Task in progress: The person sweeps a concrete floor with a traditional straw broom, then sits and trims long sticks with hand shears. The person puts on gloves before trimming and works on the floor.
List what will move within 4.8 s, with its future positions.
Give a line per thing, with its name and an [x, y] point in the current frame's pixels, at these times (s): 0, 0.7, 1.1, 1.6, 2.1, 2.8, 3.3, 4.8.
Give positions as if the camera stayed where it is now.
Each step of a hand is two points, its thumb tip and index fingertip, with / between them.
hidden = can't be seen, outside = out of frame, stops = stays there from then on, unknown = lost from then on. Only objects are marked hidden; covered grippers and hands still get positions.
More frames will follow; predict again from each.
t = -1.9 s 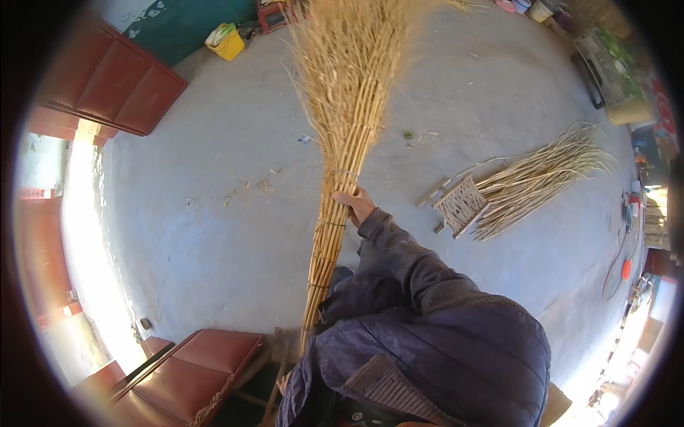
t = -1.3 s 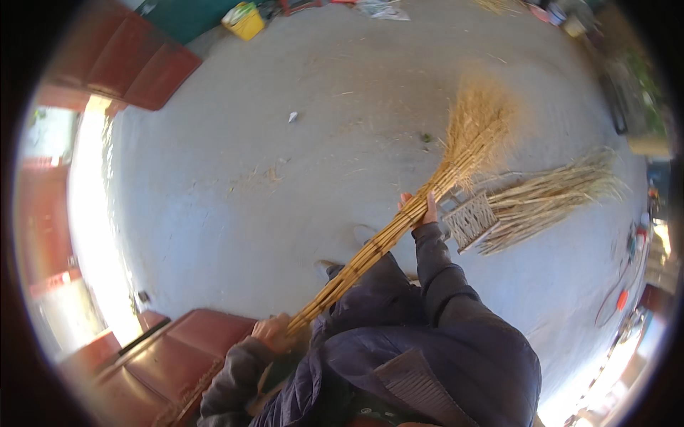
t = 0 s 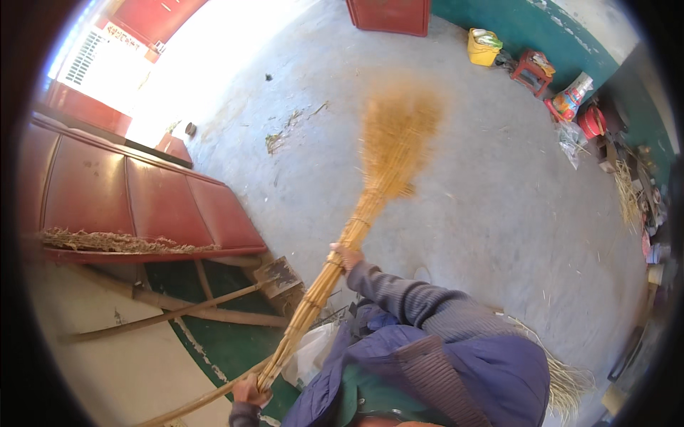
large straw broom: [369, 205] [563, 263] [527, 226] [352, 170] [325, 154] [283, 96] [367, 168] [372, 71]
left hand: [269, 390]/[256, 382] [456, 287]/[448, 272] [406, 310]/[390, 300] [367, 380]/[355, 387] [328, 370]/[322, 375] [442, 235]/[441, 245] [607, 199]/[610, 202] [499, 65]/[505, 75]
right hand: [332, 245]/[336, 247] [537, 267]/[531, 269] [488, 239]/[484, 243] [345, 214]/[349, 219] [324, 206]/[329, 209] [302, 118]/[304, 128] [412, 170]/[418, 173] [416, 69]/[420, 74]

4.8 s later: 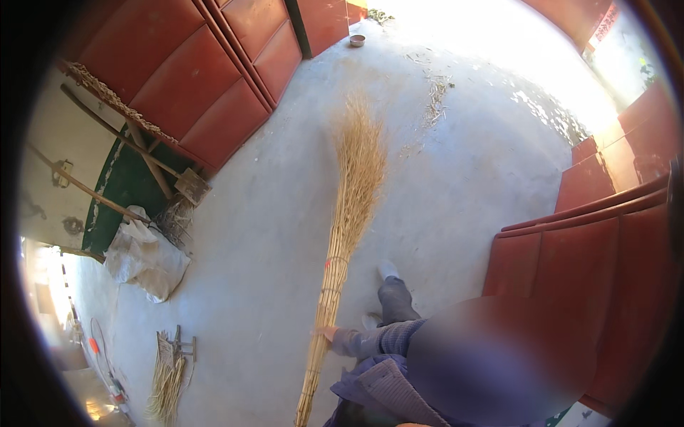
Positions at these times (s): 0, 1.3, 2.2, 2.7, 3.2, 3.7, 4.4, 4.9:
large straw broom: [336, 269] [421, 114] outside [394, 25] outside [374, 0] outside outside
left hand: [317, 424]/[310, 424] [204, 158]/[197, 151] [313, 31]/[309, 28] [292, 23]/[290, 19] [307, 25]/[303, 23] outside outside [346, 9]/[342, 7]
right hand: [310, 330]/[311, 333] [377, 126]/[374, 131] [375, 20]/[375, 24] [371, 44]/[370, 49] [366, 21]/[367, 25] [359, 22]/[358, 25] [373, 5]/[373, 8] [370, 10]/[373, 17]

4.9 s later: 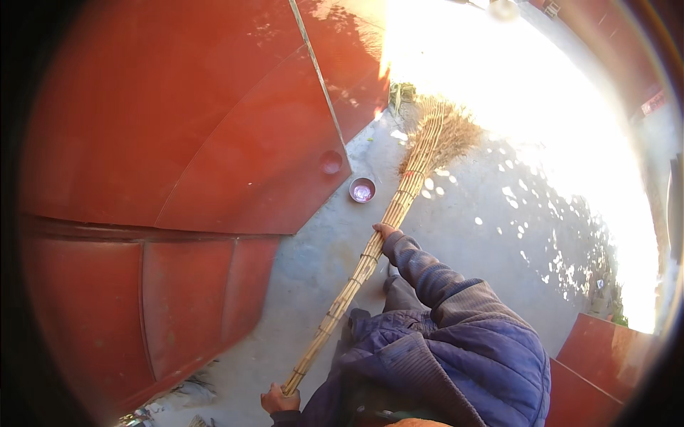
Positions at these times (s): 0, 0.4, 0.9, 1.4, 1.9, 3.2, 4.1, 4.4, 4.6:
large straw broom: [411, 181] [411, 153] [421, 173] [456, 274] [399, 286] [443, 327] [503, 241] [533, 283] [530, 304]
left hand: [291, 390]/[283, 390] [316, 378]/[307, 377] [280, 381]/[275, 384] [216, 326]/[210, 326] [167, 285]/[162, 287] [221, 290]/[214, 291] [298, 328]/[294, 333] [359, 321]/[358, 325] [387, 313]/[384, 317]
right hand: [375, 224]/[379, 231] [377, 219]/[379, 220] [378, 235]/[378, 235] [397, 294]/[396, 295] [351, 288]/[341, 291] [398, 320]/[394, 321] [449, 253]/[447, 255] [489, 287]/[487, 291] [493, 305]/[490, 308]

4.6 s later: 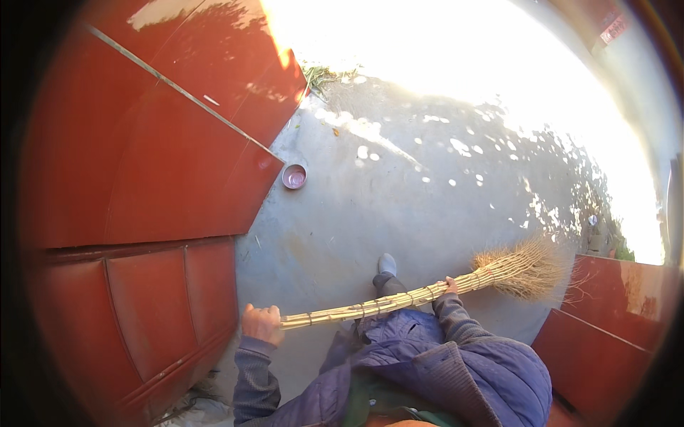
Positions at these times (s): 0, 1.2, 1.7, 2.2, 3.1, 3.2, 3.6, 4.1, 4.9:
large straw broom: [481, 278] [354, 186] [343, 230] [344, 277] [442, 221] [433, 229] [421, 157] [434, 123] [449, 112]
left hand: [278, 317]/[272, 323] [359, 388]/[357, 393] [500, 422]/[506, 425] [538, 396]/[544, 397] [534, 401]/[531, 411] [540, 408]/[534, 418] [513, 323]/[512, 333] [484, 323]/[486, 334] [470, 279]/[466, 284]
right hand: [448, 276]/[446, 281] [365, 197]/[363, 199] [376, 268]/[374, 275] [368, 303]/[373, 308] [454, 265]/[455, 269] [449, 273]/[450, 278] [434, 190]/[437, 193] [444, 159]/[445, 161] [450, 124]/[452, 128]

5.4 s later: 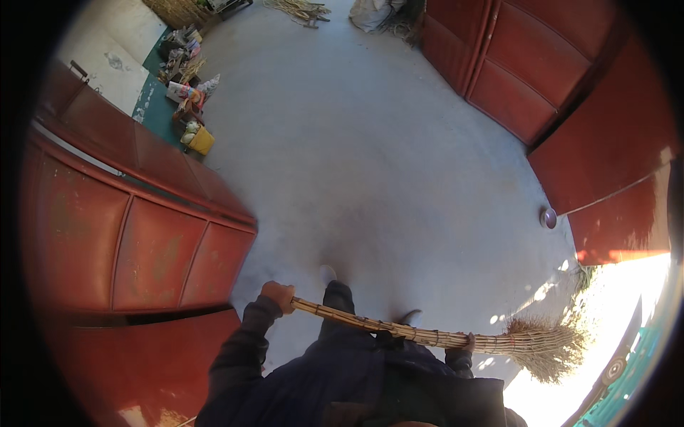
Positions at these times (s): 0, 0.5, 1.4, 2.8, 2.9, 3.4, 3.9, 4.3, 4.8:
large straw broom: [492, 344] [395, 224] [277, 80] [310, 143] [312, 127] [269, 105] [320, 156] [377, 256] [366, 232]
left hand: [295, 302]/[288, 297] [193, 274]/[190, 275] [218, 205]/[214, 208] [157, 159]/[154, 157] [150, 169]/[147, 166] [142, 257]/[140, 257] [148, 220]/[143, 230] [196, 194]/[189, 188] [175, 196]/[170, 192]
right hand: [472, 333]/[468, 334] [368, 238]/[359, 244] [265, 105]/[266, 110] [327, 175]/[323, 180] [321, 160]/[317, 164] [251, 133]/[249, 139] [295, 179]/[292, 183] [367, 251]/[361, 252] [313, 214]/[311, 221]

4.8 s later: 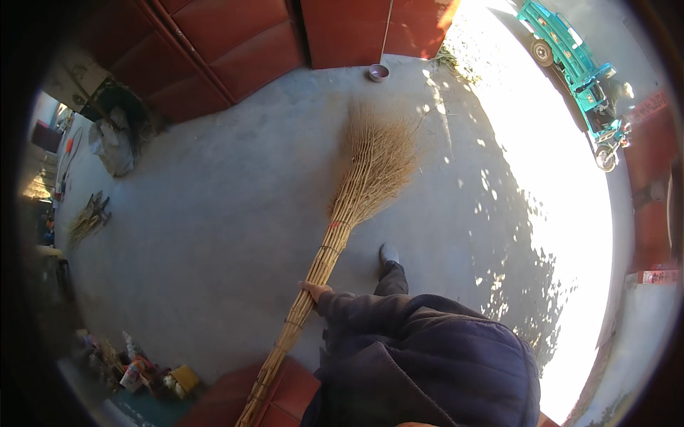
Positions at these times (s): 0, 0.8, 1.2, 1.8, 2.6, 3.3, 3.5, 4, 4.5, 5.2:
large straw broom: [336, 235] [527, 187] [493, 280] [468, 280] [511, 84] [473, 128] [444, 91] [470, 55] [503, 147] [520, 117]
left hand: [249, 422]/[243, 426] [347, 273]/[337, 271] [299, 194]/[296, 191] [404, 101]/[405, 98] [315, 70]/[315, 65] outside outside [261, 54]/[252, 50] [356, 33]/[353, 29] [444, 17]/[447, 14]
right hand: [303, 281]/[308, 287] [493, 203]/[490, 207] [454, 271]/[450, 273] [437, 270]/[431, 264] [473, 86]/[468, 89] [423, 140]/[413, 141] [395, 102]/[387, 103] [430, 51]/[425, 57] [461, 148]/[456, 149] [486, 135]/[481, 137]

